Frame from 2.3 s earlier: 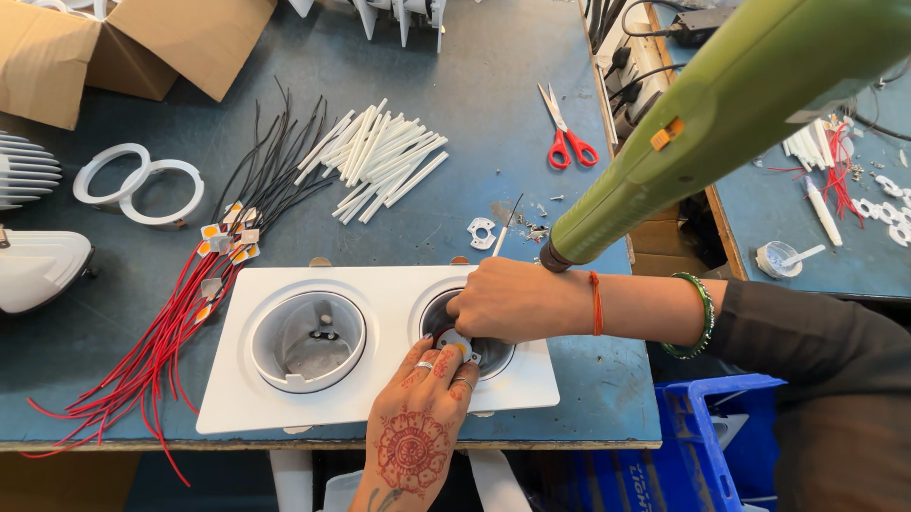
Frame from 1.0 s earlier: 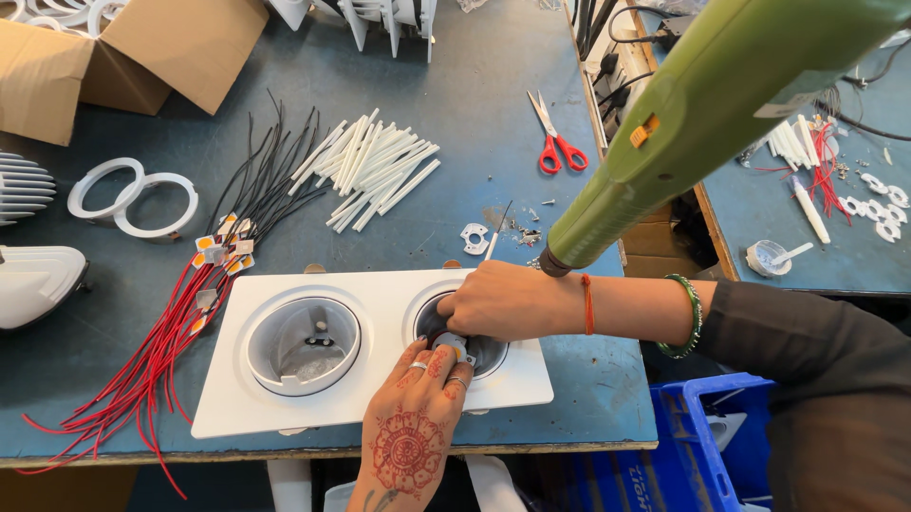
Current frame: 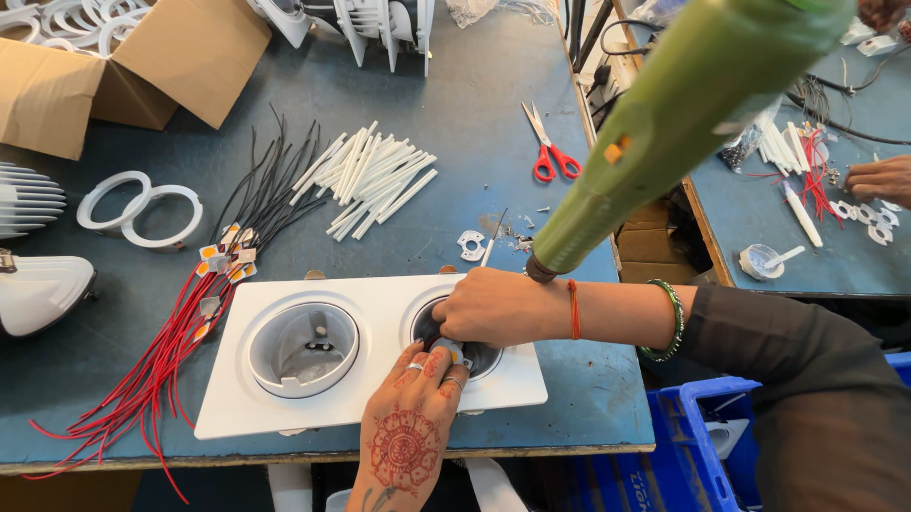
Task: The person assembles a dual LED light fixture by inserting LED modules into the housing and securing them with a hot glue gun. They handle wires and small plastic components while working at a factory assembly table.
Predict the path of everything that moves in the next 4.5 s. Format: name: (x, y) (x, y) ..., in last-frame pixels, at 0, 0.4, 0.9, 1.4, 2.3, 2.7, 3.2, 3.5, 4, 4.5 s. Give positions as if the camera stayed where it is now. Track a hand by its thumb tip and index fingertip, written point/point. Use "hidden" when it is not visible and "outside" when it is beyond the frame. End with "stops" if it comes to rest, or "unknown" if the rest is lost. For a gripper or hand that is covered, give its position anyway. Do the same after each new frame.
LED module in white holder: (448, 351) (446, 351) (444, 350) (439, 350) (437, 352) (431, 350) (428, 354) (435, 363) stops
left hand: (445, 394)/(457, 367) (444, 393)/(455, 372) (446, 396)/(453, 367) (438, 395)/(450, 359) (405, 383)/(412, 354) (404, 386)/(411, 357) (406, 398)/(411, 365) (406, 402)/(410, 366) stops
right hand: (470, 333)/(473, 328) (470, 334)/(473, 329) (472, 331)/(471, 325) (463, 332)/(464, 330) (453, 339)/(445, 321) (458, 330)/(408, 291) (463, 341)/(377, 280) (445, 343)/(383, 279) (460, 320)/(377, 278) (453, 331)/(357, 299)

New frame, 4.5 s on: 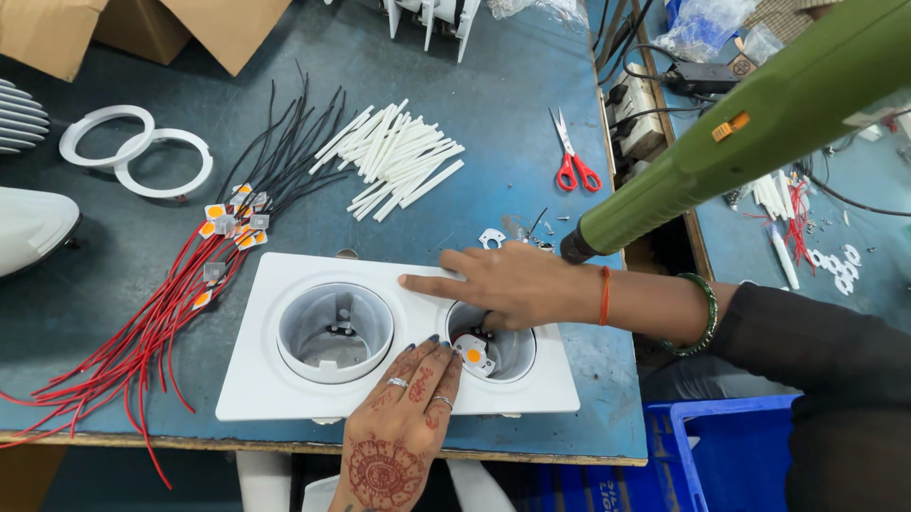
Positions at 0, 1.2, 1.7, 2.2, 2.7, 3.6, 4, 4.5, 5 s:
white dual light housing: (408, 336) (408, 336) (408, 336) (408, 336) (408, 336) (408, 351) (402, 379) (409, 337) (422, 325)
green electric screwdriver: (762, 128) (762, 128) (762, 128) (762, 128) (762, 128) (762, 128) (762, 128) (769, 182) (681, 172)
left hand: (442, 399)/(454, 354) (437, 398)/(455, 350) (439, 397)/(455, 347) (437, 397)/(453, 347) (438, 399)/(455, 349) (438, 409)/(449, 372) (433, 430)/(443, 403) (437, 391)/(453, 354) (505, 338)/(491, 286)
right hand: (488, 324)/(400, 280) (508, 330)/(508, 329) (509, 335)/(505, 335) (504, 337)/(503, 335) (511, 335)/(498, 335) (587, 424)/(589, 408) (613, 364)/(604, 354) (591, 319)/(583, 305) (532, 321)/(533, 299)

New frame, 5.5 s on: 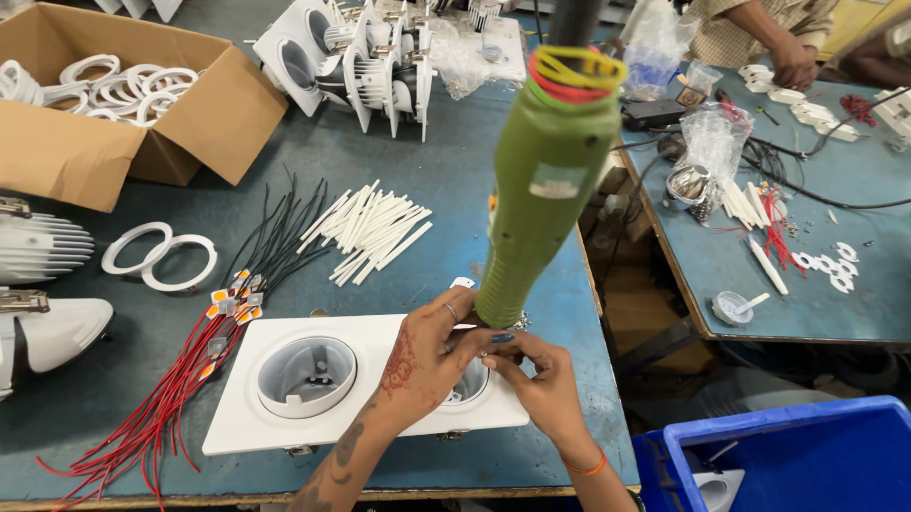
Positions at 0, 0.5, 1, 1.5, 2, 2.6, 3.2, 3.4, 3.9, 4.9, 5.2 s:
white dual light housing: (373, 377) (373, 377) (373, 377) (373, 377) (373, 377) (373, 377) (361, 417) (354, 412) (354, 414) (306, 404) (280, 372)
green electric screwdriver: (538, 199) (541, 193) (539, 193) (536, 195) (536, 204) (525, 242) (546, 207) stops
left hand: (488, 332)/(496, 311) (492, 331)/(500, 316) (492, 334)/(501, 319) (491, 336)/(500, 318) (487, 337)/(497, 317) (486, 354)/(484, 317) (444, 349)/(423, 307) (435, 345)/(416, 329) (444, 349)/(415, 330) (371, 346)/(392, 352) (349, 296)/(323, 286)
right hand: (487, 362)/(489, 347) (490, 360)/(490, 346) (490, 361)/(492, 348) (489, 361)/(491, 347) (497, 358)/(491, 344) (480, 385)/(484, 379) (475, 394)/(495, 336) (469, 390)/(479, 342) (466, 419)/(457, 411) (402, 324)/(381, 313) (420, 344)/(395, 347)

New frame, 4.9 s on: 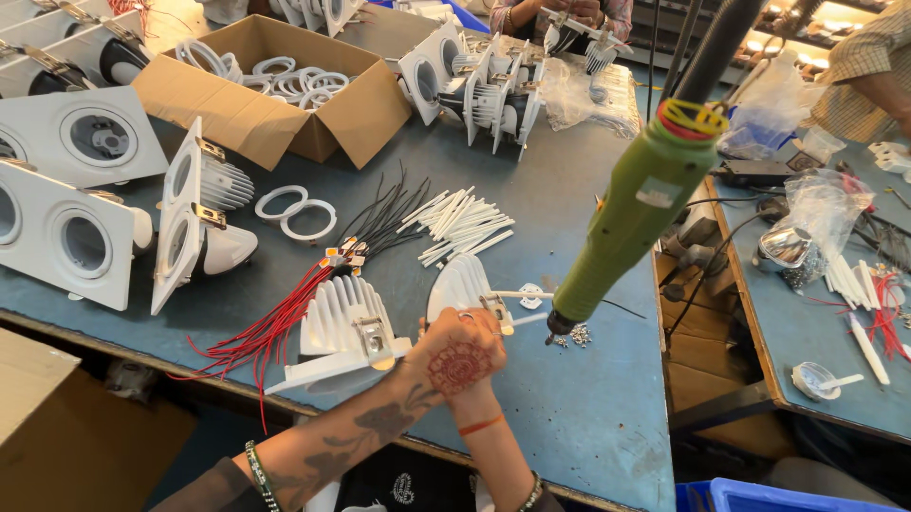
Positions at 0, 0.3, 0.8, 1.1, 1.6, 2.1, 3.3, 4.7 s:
white dual light housing: (391, 356) (376, 326) (436, 354) (439, 349) (438, 341) (435, 340) (426, 339) (424, 336)
left hand: (452, 322)/(469, 332) (446, 275)/(426, 263) (499, 307)/(476, 300) (498, 309)/(474, 301) (504, 302)/(482, 290) stops
right hand: (478, 315)/(462, 301) (486, 339)/(464, 337) (545, 313)/(524, 308) (520, 302)/(504, 301) (520, 303)/(509, 301) (531, 319)/(522, 310) (497, 318)/(496, 278) (508, 323)/(513, 308)

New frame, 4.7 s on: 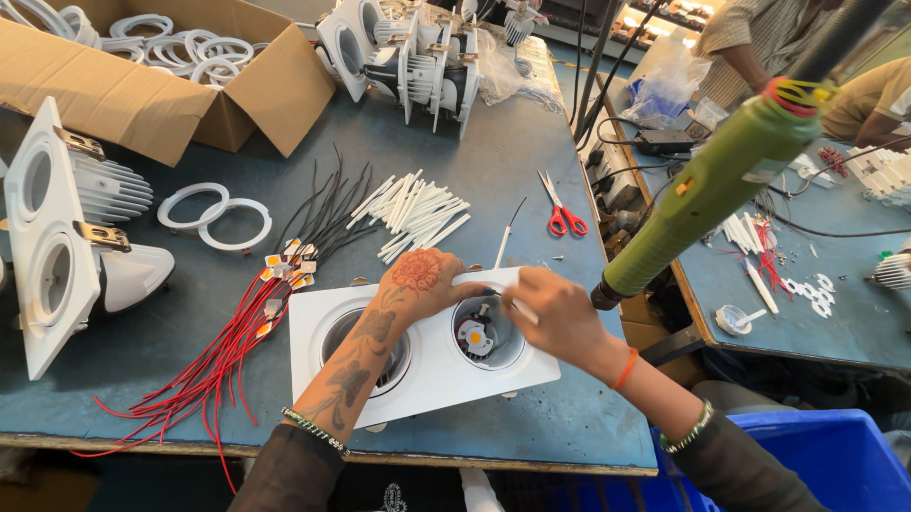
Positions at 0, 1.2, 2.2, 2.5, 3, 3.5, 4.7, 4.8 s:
right hand: (504, 313)/(509, 299) (493, 319)/(493, 283) (508, 261)/(507, 275) (495, 264)/(503, 280) (488, 288)/(482, 293) (488, 291)/(478, 295) (533, 480)/(514, 472) (518, 493)/(491, 485)

